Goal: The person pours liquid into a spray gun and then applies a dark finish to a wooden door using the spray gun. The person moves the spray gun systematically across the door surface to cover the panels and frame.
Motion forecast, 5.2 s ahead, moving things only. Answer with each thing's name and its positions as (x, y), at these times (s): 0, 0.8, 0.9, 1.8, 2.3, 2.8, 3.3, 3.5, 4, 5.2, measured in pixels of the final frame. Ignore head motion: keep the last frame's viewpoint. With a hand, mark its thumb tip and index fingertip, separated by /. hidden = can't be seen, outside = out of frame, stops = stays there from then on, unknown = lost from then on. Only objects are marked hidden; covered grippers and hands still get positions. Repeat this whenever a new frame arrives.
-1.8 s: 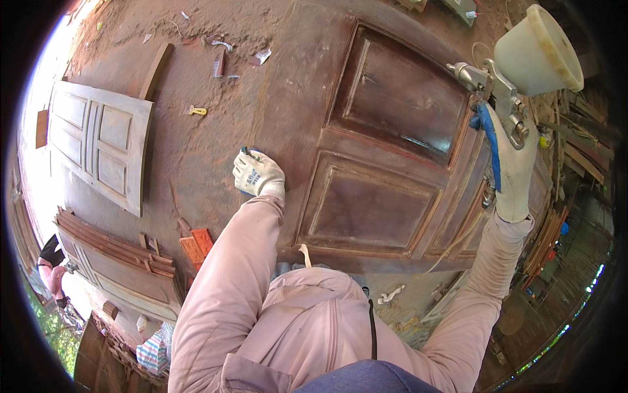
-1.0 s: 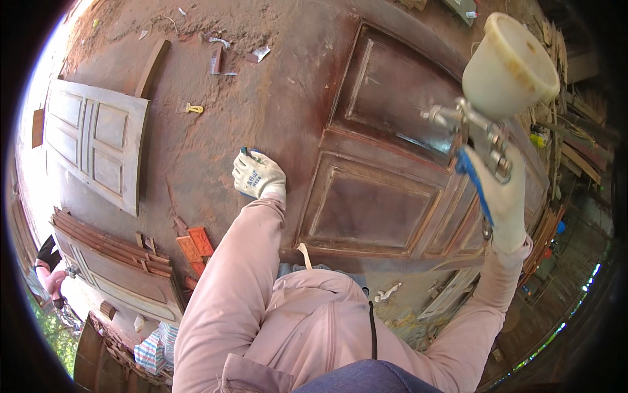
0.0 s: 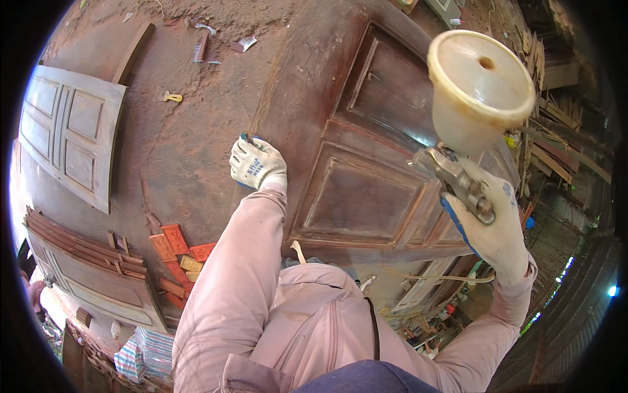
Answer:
metal spray gun with white cup: (457, 169) (471, 133) (469, 144) (412, 136) (440, 166) (490, 219) (507, 169) (504, 171) (484, 191) (485, 181)
right hand: (452, 195)/(454, 158) (466, 149)/(468, 141) (463, 165)/(463, 157) (390, 149)/(404, 131) (424, 178)/(421, 171) (479, 222)/(479, 217) (500, 172)/(497, 166) (497, 176)/(495, 171) (477, 200)/(485, 185) (474, 185)/(481, 175)

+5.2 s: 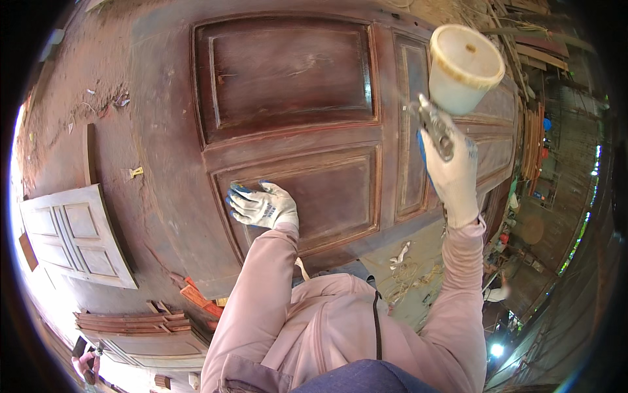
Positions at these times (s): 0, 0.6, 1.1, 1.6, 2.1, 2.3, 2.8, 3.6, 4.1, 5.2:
metal spray gun with white cup: (439, 120) (456, 190) (424, 151) (464, 145) (317, 170) (385, 181) (443, 204) (410, 205) (418, 213) (428, 262)
left hand: (261, 179)/(237, 183) (262, 180)/(232, 184) (216, 214)/(191, 210) (171, 239)/(178, 236) (173, 239)/(179, 237) (173, 238)/(178, 236) (171, 238)/(176, 236) stops
right hand: (424, 134)/(430, 113) (445, 200)/(447, 185) (419, 171)/(407, 157) (448, 152)/(446, 143) (310, 196)/(302, 176) (370, 198)/(363, 181) (427, 209)/(427, 198) (399, 215)/(394, 205) (409, 223)/(406, 207) (416, 264)/(415, 258)

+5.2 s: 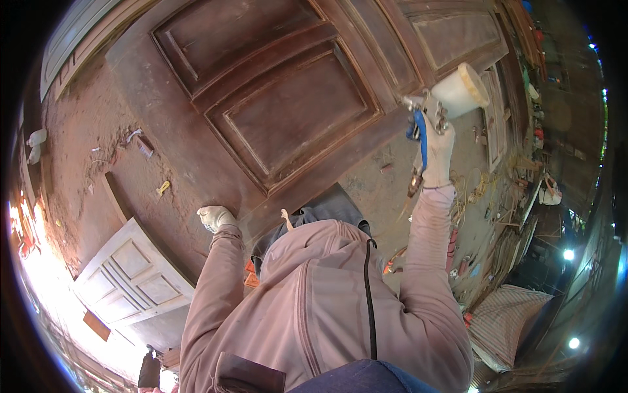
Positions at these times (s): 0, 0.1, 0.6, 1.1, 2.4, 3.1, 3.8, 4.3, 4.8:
metal spray gun with white cup: (432, 106) (427, 86) (442, 150) (417, 133) (415, 94) (343, 139) (288, 133) (274, 146) (266, 167)
left hand: (197, 210)/(207, 212) (196, 211)/(206, 212) (196, 211)/(206, 212) (195, 218)/(206, 218) (250, 257)/(262, 252) (260, 260)/(271, 254) (255, 259)/(264, 252) (219, 234)/(227, 224) (219, 219)/(230, 216)
right hand: (419, 112)/(416, 109) (414, 93)/(411, 89) (432, 157)/(435, 152) (412, 147)/(409, 139) (412, 105)/(411, 104) (344, 158)/(331, 147) (295, 155)/(276, 135) (281, 167)/(261, 147) (273, 185)/(257, 165)

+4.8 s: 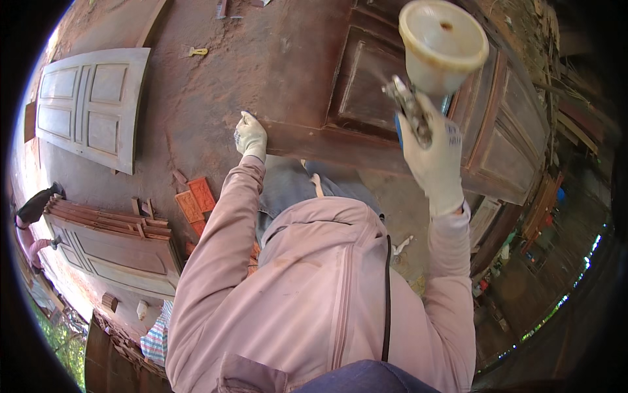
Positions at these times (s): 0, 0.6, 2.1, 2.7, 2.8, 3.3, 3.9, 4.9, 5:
metal spray gun with white cup: (416, 101) (413, 101) (426, 222) (457, 202) (482, 187) (493, 80) (518, 128) (493, 122) (486, 125)
left hand: (244, 109)/(249, 118) (254, 114)/(258, 123) (232, 107)/(234, 117) (223, 108)/(224, 116) (223, 110)/(224, 118) (228, 119)/(231, 126) (231, 118)/(236, 127) (227, 115)/(230, 123) (228, 114)/(231, 122)
right hand: (403, 117)/(411, 93) (392, 113)/(403, 94) (417, 227)/(418, 220) (453, 211)/(456, 206) (474, 194)/(478, 189) (488, 85)/(478, 79) (510, 127)/(506, 125) (487, 128)/(482, 121) (484, 132)/(479, 124)

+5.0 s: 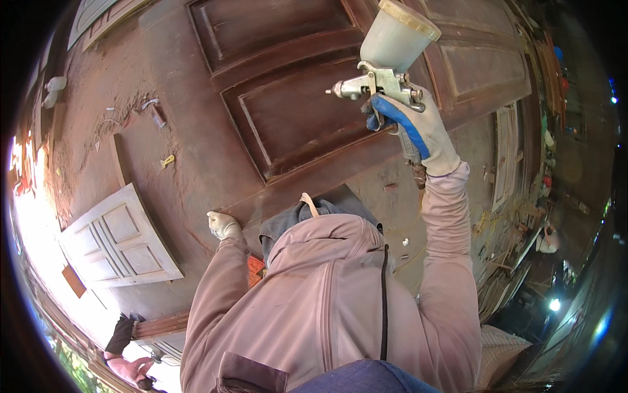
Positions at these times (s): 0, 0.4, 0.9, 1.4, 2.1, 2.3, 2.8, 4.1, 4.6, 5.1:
metal spray gun with white cup: (384, 84) (451, 125) (415, 148) (439, 134) (466, 127) (464, 138) (448, 84) (478, 82) (479, 113) outside
left hand: (208, 210)/(217, 211) (204, 205)/(196, 211) (386, 131)/(400, 141) (405, 125)/(416, 128) (416, 146)/(419, 125) (282, 168)/(272, 168) (234, 225)/(236, 233) (247, 225)/(228, 234) (240, 231)/(227, 235) (234, 236)/(243, 235)
right hand: (384, 95)/(377, 88) (445, 133)/(443, 123) (419, 162)/(419, 149) (464, 151)/(464, 141) (461, 148)/(462, 128) (465, 158)/(460, 141) (447, 101)/(444, 79) (474, 92)/(471, 78) (478, 126)/(474, 109) (431, 1)/outside

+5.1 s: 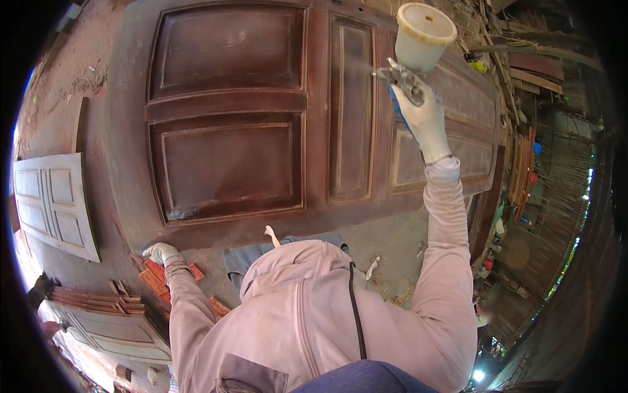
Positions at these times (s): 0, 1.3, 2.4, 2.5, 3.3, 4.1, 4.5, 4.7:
metal spray gun with white cup: (406, 77) (403, 252) (433, 251) (434, 232) (444, 233) (465, 88) (460, 164) (453, 193)
left hand: (144, 250)/(153, 250) (150, 248)/(142, 246) (160, 253)/(153, 249) (164, 252)/(156, 246) (212, 243)/(205, 244) (220, 253)/(209, 255) stops
right hand: (395, 86)/(396, 71) (393, 262)/(398, 248) (424, 255)/(421, 252) (428, 240)/(424, 236) (440, 242)/(442, 232) (457, 92)/(453, 90) (455, 175)/(455, 162) (450, 206)/(445, 189)

